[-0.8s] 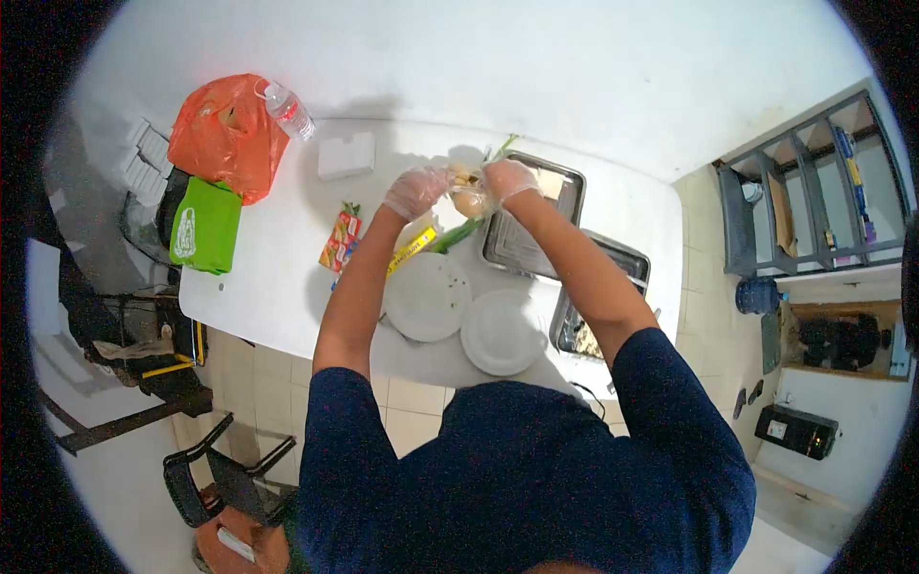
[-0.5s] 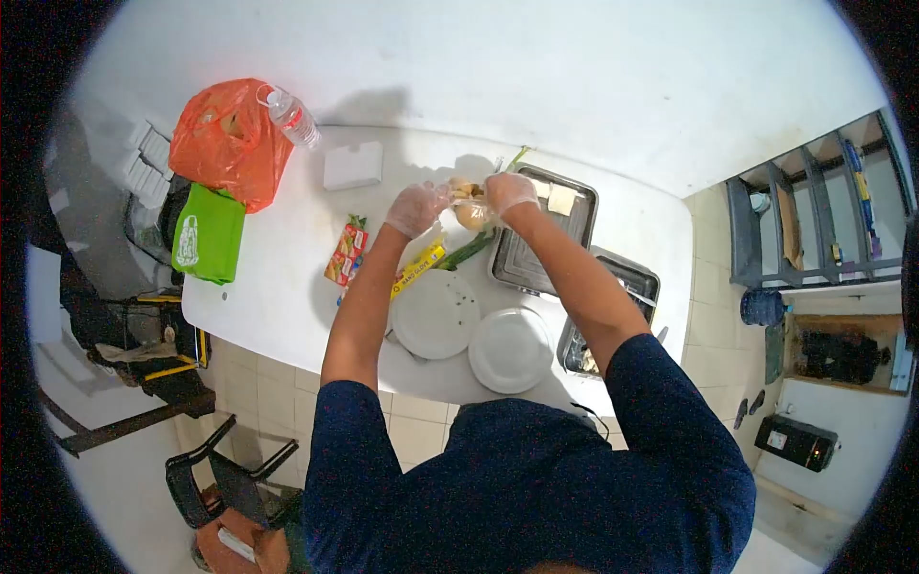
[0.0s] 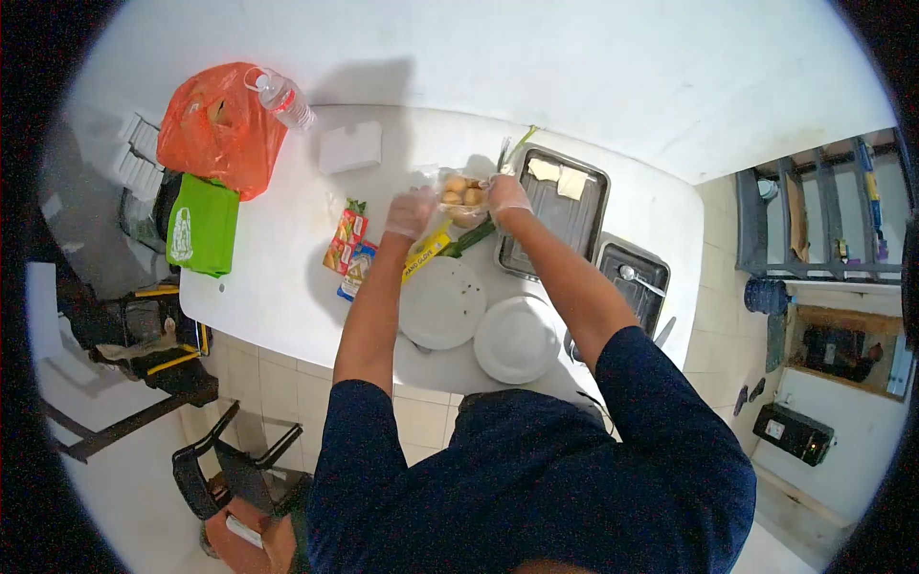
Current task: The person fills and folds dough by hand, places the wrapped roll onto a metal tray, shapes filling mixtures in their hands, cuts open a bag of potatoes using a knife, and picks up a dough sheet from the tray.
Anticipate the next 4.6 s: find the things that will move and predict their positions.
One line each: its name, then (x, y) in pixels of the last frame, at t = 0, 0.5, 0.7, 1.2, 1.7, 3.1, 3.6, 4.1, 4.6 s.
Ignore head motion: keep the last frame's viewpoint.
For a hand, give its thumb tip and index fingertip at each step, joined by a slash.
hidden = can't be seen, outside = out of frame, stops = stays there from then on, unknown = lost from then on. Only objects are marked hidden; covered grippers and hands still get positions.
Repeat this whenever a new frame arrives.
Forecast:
left hand: (430, 204)/(427, 201) (434, 220)/(432, 203) (402, 262)/(390, 251) (432, 358)/(414, 352) (434, 349)/(407, 344) (409, 364)/(407, 340) (409, 358)/(409, 339) (412, 357)/(402, 352) (418, 364)/(403, 357)
right hand: (487, 189)/(489, 191) (484, 226)/(486, 208) (506, 264)/(504, 234) (563, 350)/(558, 332) (577, 373)/(571, 360) (537, 353)/(541, 354) (550, 352)/(547, 355) (585, 350)/(571, 361) (582, 335)/(578, 340)

